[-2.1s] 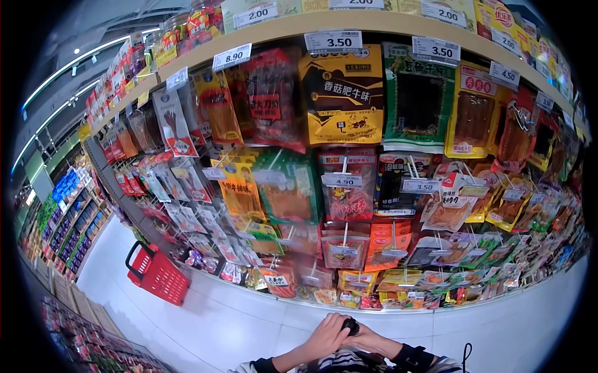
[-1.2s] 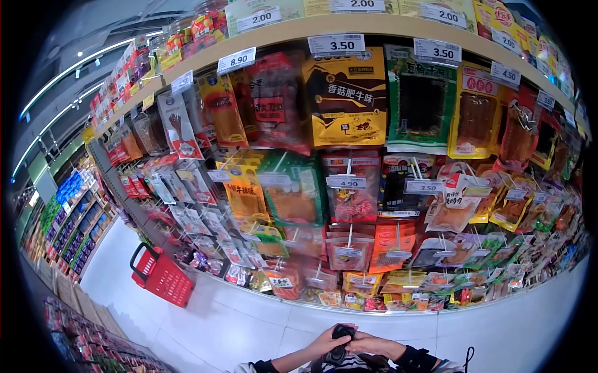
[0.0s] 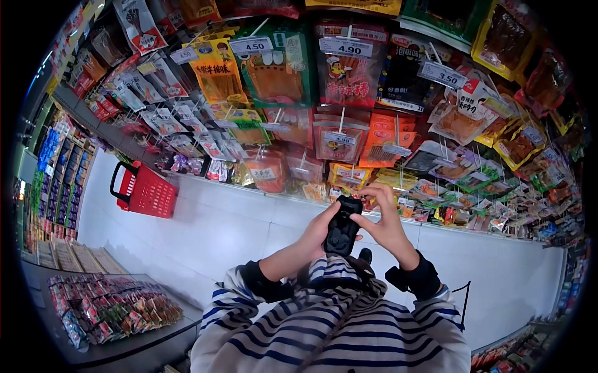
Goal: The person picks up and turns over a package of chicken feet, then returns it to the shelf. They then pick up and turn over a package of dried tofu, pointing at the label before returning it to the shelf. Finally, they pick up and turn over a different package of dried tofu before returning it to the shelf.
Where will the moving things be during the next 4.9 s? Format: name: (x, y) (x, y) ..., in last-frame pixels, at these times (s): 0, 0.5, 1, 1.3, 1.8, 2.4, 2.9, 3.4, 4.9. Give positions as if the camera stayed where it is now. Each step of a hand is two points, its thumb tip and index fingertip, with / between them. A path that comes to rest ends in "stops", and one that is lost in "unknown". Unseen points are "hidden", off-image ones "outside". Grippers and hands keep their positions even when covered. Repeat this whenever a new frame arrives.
black handheld device case: (342, 227) (340, 223) (336, 223) (336, 222) (335, 220) (334, 217) (339, 213) (337, 217) (296, 264)
small black device module: (350, 205) (345, 204) (375, 209) (379, 204) (376, 210) (372, 210) (350, 214) (342, 215) hidden
left hand: (337, 203)/(354, 205) (342, 208)/(351, 203) (330, 204)/(352, 200) (334, 209)/(349, 199) (334, 211)/(345, 197) (332, 206)/(338, 197) (325, 197)/(329, 191) (326, 202)/(330, 192) (283, 282)/(288, 271)
right hand: (355, 218)/(362, 194) (344, 248)/(345, 236) (390, 206)/(384, 209) (391, 197)/(377, 199) (377, 208)/(373, 193) (374, 210)/(371, 194) (353, 217)/(353, 203) (343, 222)/(346, 211) (336, 240)/(333, 235)

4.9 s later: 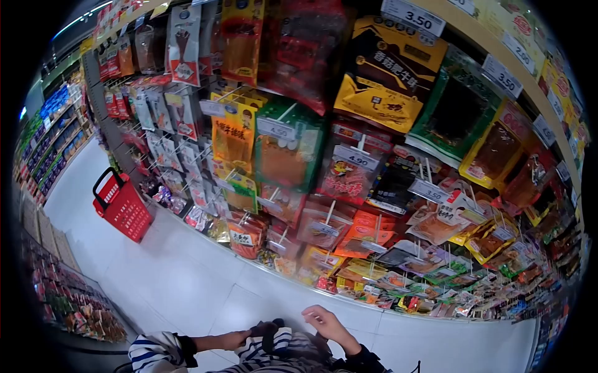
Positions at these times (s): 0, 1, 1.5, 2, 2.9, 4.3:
left hand: (245, 344)/(251, 335) (253, 336)/(249, 335) (258, 338)/(258, 334) (254, 343)/(260, 342) (294, 345)/(295, 342) (461, 309)/(461, 308)
right hand: (307, 318)/(305, 313) (305, 312)/(302, 308) (307, 316)/(305, 314) (313, 327)/(310, 324) outside (477, 317)/(475, 317)

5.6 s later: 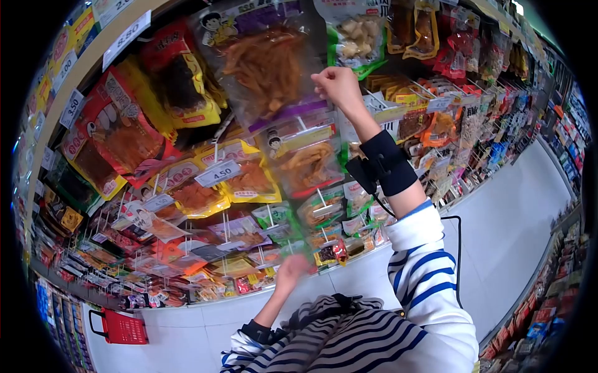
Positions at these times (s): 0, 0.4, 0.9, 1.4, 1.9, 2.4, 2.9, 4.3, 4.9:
white and green chicken feet pouch with rounded corners: (355, 30) (355, 30) (355, 30) (356, 28) (364, 30) (375, 28) (366, 31) (348, 29) (360, 32)
left hand: (300, 263)/(302, 258) (304, 267)/(307, 261) (301, 268)/(303, 264) (307, 270)/(309, 265) (306, 273)/(308, 268) (301, 280)/(304, 275) (311, 269)/(314, 264) (360, 240)/(360, 234) (359, 242)/(359, 236)
right hand: (314, 75)/(318, 85) (391, 39)/(388, 39) (385, 20)/(378, 19) (395, 19)/(389, 19) (399, 16)/(396, 16) (416, 11)/(412, 13) (401, 14)/(397, 15) (382, 18)/(377, 17) (392, 15)/(386, 13)

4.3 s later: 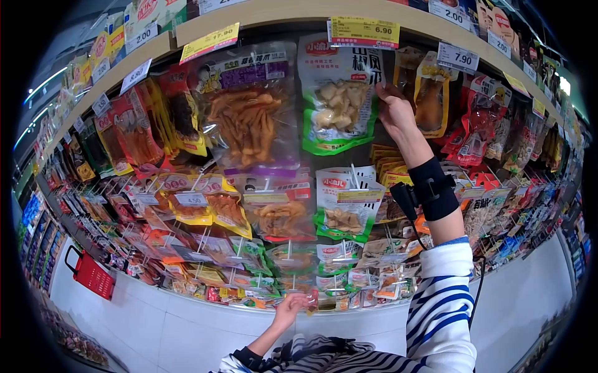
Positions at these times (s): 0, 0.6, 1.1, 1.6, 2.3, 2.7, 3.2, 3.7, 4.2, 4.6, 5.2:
white and green chicken feet pouch with rounded corners: (340, 95) (348, 100) (352, 101) (357, 137) (368, 202) (395, 230) (428, 265) stops
flat white and green chicken feet packet: (347, 203) (347, 203) (347, 203) (347, 203) (347, 203) (347, 203) (347, 203) (347, 208) (348, 221) (343, 208) (344, 203)
left hand: (302, 301)/(304, 296) (300, 302)/(304, 297) (299, 303)/(303, 298) (304, 292)/(308, 288) (325, 251)/(323, 231) (345, 282)/(346, 271) (329, 247)/(327, 243) (335, 234)/(336, 234) (337, 248)/(336, 248) (331, 237)/(332, 239) (326, 232)/(330, 236)
right hand: (378, 87)/(376, 84) (387, 84)/(383, 80) (391, 84)/(389, 83) (410, 111)/(404, 107) (408, 184)/(404, 184) (433, 233)/(433, 222) (456, 277)/(456, 270) (456, 282)/(457, 275) stops

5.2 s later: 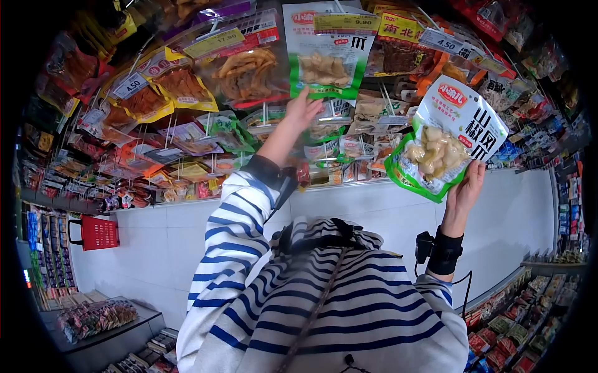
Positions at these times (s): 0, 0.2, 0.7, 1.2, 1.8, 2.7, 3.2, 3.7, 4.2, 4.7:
white and green chicken feet pouch with rounded corners: (447, 140) (447, 139) (442, 129) (432, 105) (429, 62) outside outside outside outside outside
left hand: (307, 87)/(313, 93) (307, 86)/(314, 92) (326, 60)/(331, 56) (456, 54)/(438, 18) outside/(451, 6) unknown
right hand: (475, 163)/(475, 156) (476, 163)/(475, 156) (474, 150)/(473, 141) (476, 122)/(475, 119) (484, 87)/(478, 77) unknown

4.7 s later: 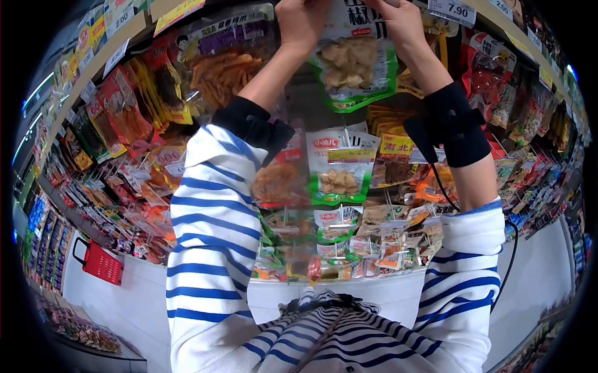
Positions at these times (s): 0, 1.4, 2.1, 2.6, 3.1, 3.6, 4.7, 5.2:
white and green chicken feet pouch with rounded corners: (355, 50) (350, 43) (340, 41) (312, 90) (312, 90) (312, 90) hidden hidden
flat white and green chicken feet packet: (340, 168) (340, 168) (340, 168) (340, 168) (340, 168) (339, 169) (342, 207) (344, 220)
left hand: outside outside (323, 33)/(319, 15) (296, 174)/(296, 160) (306, 203)/(305, 189) (305, 216)/(303, 203) (310, 228)/(310, 224) (312, 246)/(315, 233)
right hand: outside outside (340, 3)/(352, 1) (414, 121)/(416, 104) (370, 186)/(374, 178) (359, 183)/(357, 179) (375, 203)/(366, 201) (379, 217)/(369, 216)

